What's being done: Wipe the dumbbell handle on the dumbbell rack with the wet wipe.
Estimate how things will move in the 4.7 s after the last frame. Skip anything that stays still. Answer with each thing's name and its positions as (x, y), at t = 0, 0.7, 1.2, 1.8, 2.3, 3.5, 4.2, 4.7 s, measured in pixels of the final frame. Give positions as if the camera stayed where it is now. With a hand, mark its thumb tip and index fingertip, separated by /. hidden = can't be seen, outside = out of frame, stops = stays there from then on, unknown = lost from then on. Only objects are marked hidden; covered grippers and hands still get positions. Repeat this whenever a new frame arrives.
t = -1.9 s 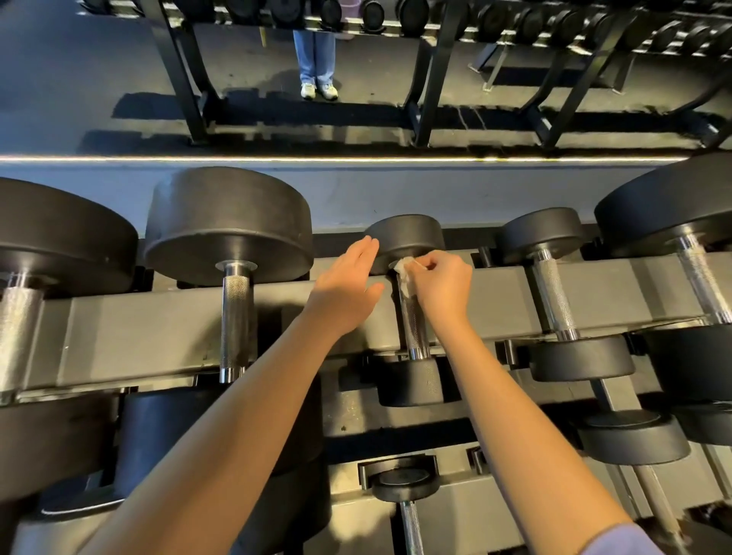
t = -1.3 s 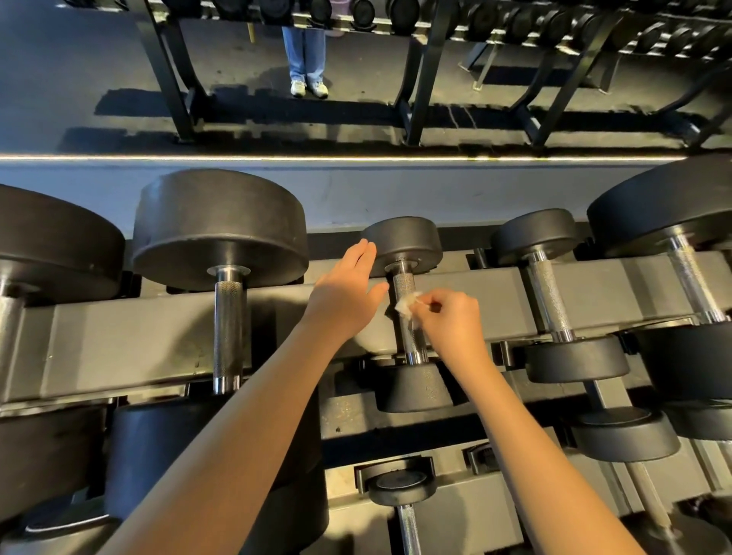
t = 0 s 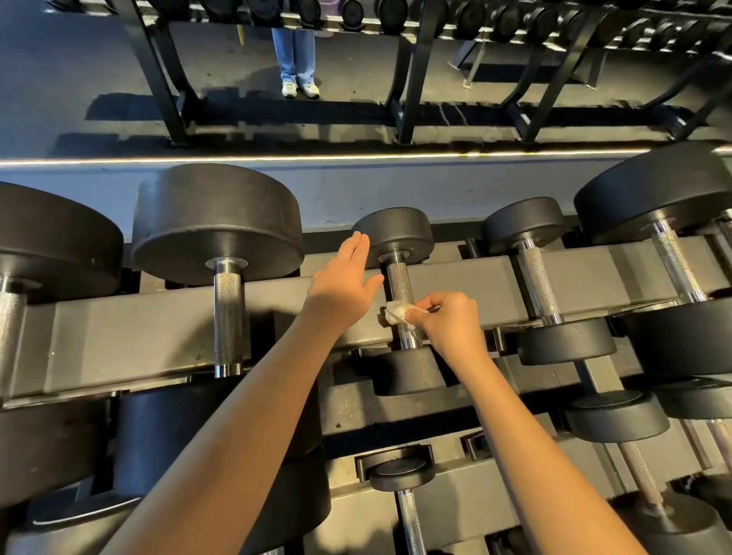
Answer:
white wet wipe: (396, 312) (400, 298) (401, 274) (401, 280) (403, 285) (419, 289) (409, 281) (410, 275)
left hand: (379, 271)/(364, 229) (398, 290)/(395, 285) (394, 275)/(389, 264) (390, 281)/(394, 286) (398, 290)/(395, 282) (417, 293)/(416, 289) (384, 256)/(382, 226) (382, 258)/(380, 226)
right hand: (406, 312)/(410, 316) (423, 304)/(409, 283) (432, 310)/(429, 299) (436, 309)/(429, 301) (438, 309)/(428, 304) (423, 295)/(418, 285) (407, 278)/(412, 279) (408, 272)/(409, 275)

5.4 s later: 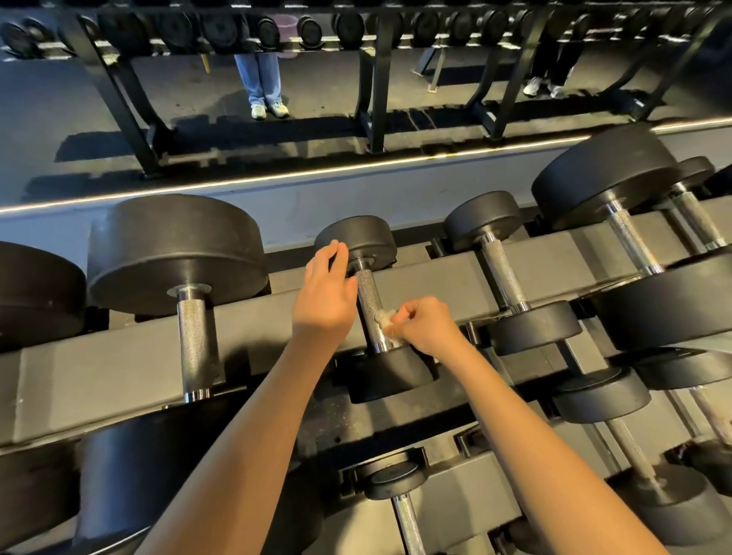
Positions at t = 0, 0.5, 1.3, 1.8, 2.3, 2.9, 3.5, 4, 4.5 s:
white wet wipe: (385, 322) (468, 302) (514, 275) (509, 269) (501, 253) (499, 240) (506, 269) (505, 277) (518, 270)
left hand: (352, 271)/(342, 237) (423, 311)/(409, 287) (453, 302)/(444, 272) (453, 307)/(445, 278) (447, 301)/(447, 262) (446, 302)/(447, 263) (447, 303)/(446, 263) (449, 301)/(449, 263) (520, 269)/(510, 256)
right hand: (387, 329)/(393, 331) (468, 307)/(476, 303) (523, 274)/(519, 274) (520, 269)/(522, 281) (509, 253)/(511, 260) (503, 240)/(500, 235) (514, 273)/(518, 277) (518, 279)/(520, 289) (530, 276)/(517, 274)

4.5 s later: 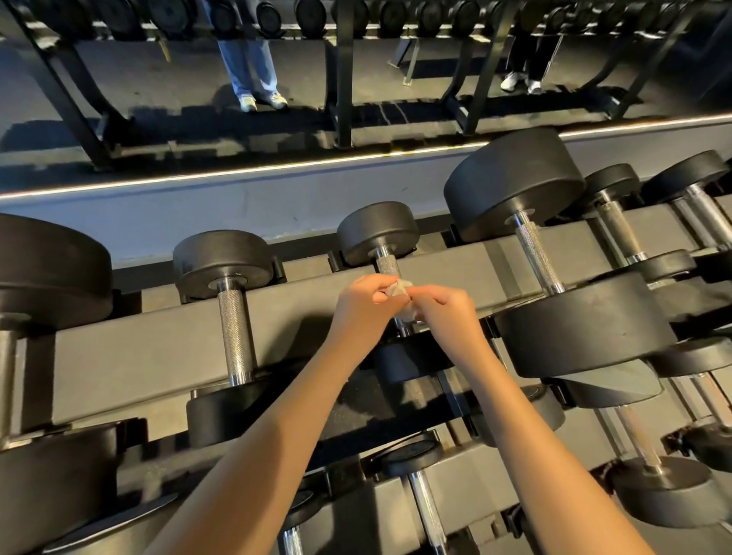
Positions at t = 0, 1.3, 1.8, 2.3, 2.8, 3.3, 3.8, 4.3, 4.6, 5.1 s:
white wet wipe: (399, 293) (392, 284) (401, 301) (410, 291) (410, 310) (397, 270) (393, 267) (405, 310) (441, 321) (453, 451)
left hand: (401, 292)/(395, 276) (384, 288)/(390, 289) (396, 304)/(394, 297) (404, 295)/(403, 294) (372, 282)/(370, 259) (361, 315)/(362, 276) (361, 315)/(361, 276) (356, 318)/(362, 291) (355, 355)/(364, 347) (390, 465)/(390, 428)
right hand: (410, 300)/(395, 298) (429, 292)/(419, 295) (432, 292)/(420, 294) (418, 299)/(415, 287) (411, 305)/(410, 312) (399, 269)/(395, 271) (400, 263)/(395, 265) (415, 311)/(412, 316) (450, 324)/(446, 314) (459, 452)/(456, 441)

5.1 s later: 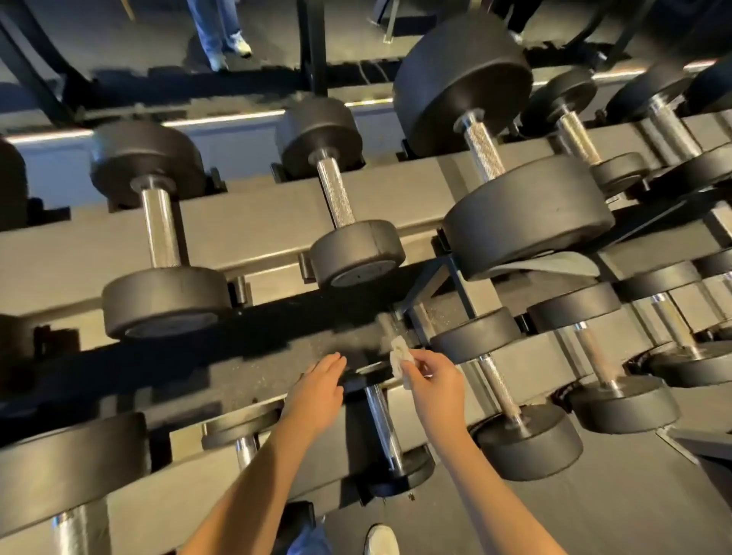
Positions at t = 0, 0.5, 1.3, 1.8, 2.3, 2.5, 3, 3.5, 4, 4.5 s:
white wet wipe: (400, 358) (381, 401) (391, 433) (389, 444) (388, 434) (378, 407) (390, 444) (360, 419) (372, 431) (380, 434)
left hand: (340, 379)/(343, 346) (353, 390)/(347, 364) (354, 395)/(343, 366) (358, 395)/(346, 366) (357, 396)/(346, 366) (356, 396)/(347, 366) (364, 421)/(361, 395) (355, 411)/(360, 410) (373, 423)/(372, 411) (380, 429)/(382, 415)
right hand: (405, 358)/(404, 349) (385, 400)/(387, 390) (394, 427)/(394, 426) (392, 448)/(394, 443) (390, 439)/(393, 437) (382, 405)/(383, 408) (394, 444)/(396, 439) (408, 441)/(407, 422) (408, 446)/(398, 436) (410, 445)/(399, 435)

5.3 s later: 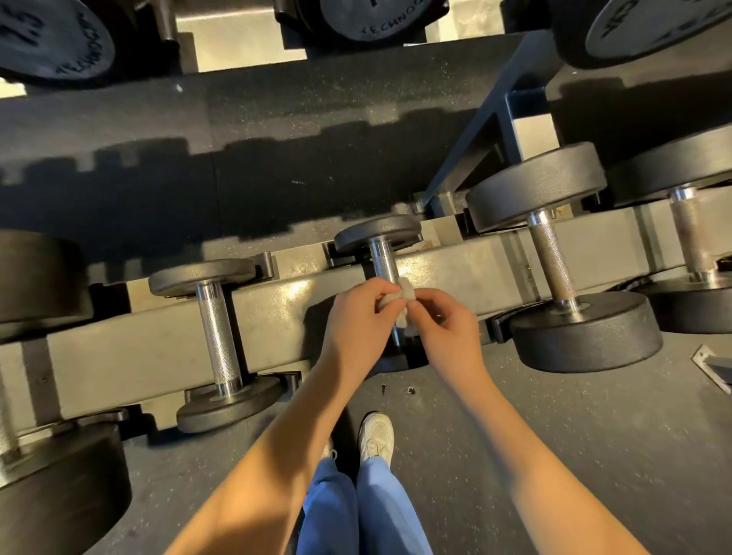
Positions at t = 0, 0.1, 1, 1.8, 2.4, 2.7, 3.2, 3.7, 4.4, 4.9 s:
white wet wipe: (401, 300) (400, 291) (392, 300) (394, 314) (564, 252) (546, 248) (543, 257) (550, 267) (551, 284) (543, 257)
left hand: (401, 296)/(401, 288) (389, 282)/(392, 270) (361, 258)/(357, 219) (363, 260)/(362, 221) (522, 210)/(526, 157) (525, 225)/(527, 180) (524, 227)/(521, 184) stops
right hand: (410, 302)/(399, 296) (407, 287)/(401, 288) (402, 307)/(405, 302) (405, 316)/(409, 316) (581, 250)/(576, 240) (561, 253)/(556, 250) (559, 248)/(559, 249) (561, 262)/(563, 266) (563, 275)/(568, 278) (556, 252)/(561, 259)

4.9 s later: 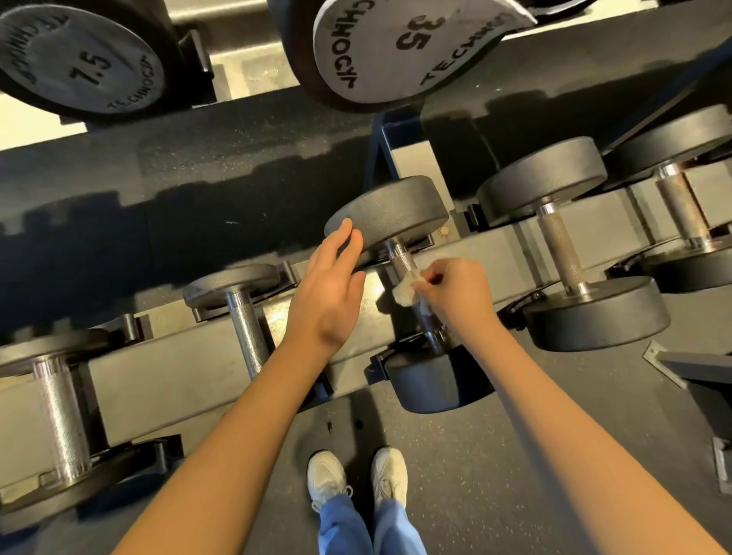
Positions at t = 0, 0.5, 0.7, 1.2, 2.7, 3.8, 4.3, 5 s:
white wet wipe: (406, 289) (426, 313) (430, 305) (396, 271) (401, 276) (430, 280) (413, 277) (403, 263)
left hand: (359, 268)/(353, 224) (413, 304)/(412, 273) (430, 310)/(430, 281) (383, 259)/(392, 260) (392, 272)/(403, 283) (427, 278)/(428, 278) (377, 250)/(368, 216) (375, 252)/(369, 217)
right hand: (418, 283)/(422, 289) (432, 308)/(432, 306) (435, 301)/(427, 295) (450, 296)/(444, 284) (457, 300)/(446, 317) (427, 269)/(426, 266) (417, 273)/(415, 276) (408, 260)/(412, 263)

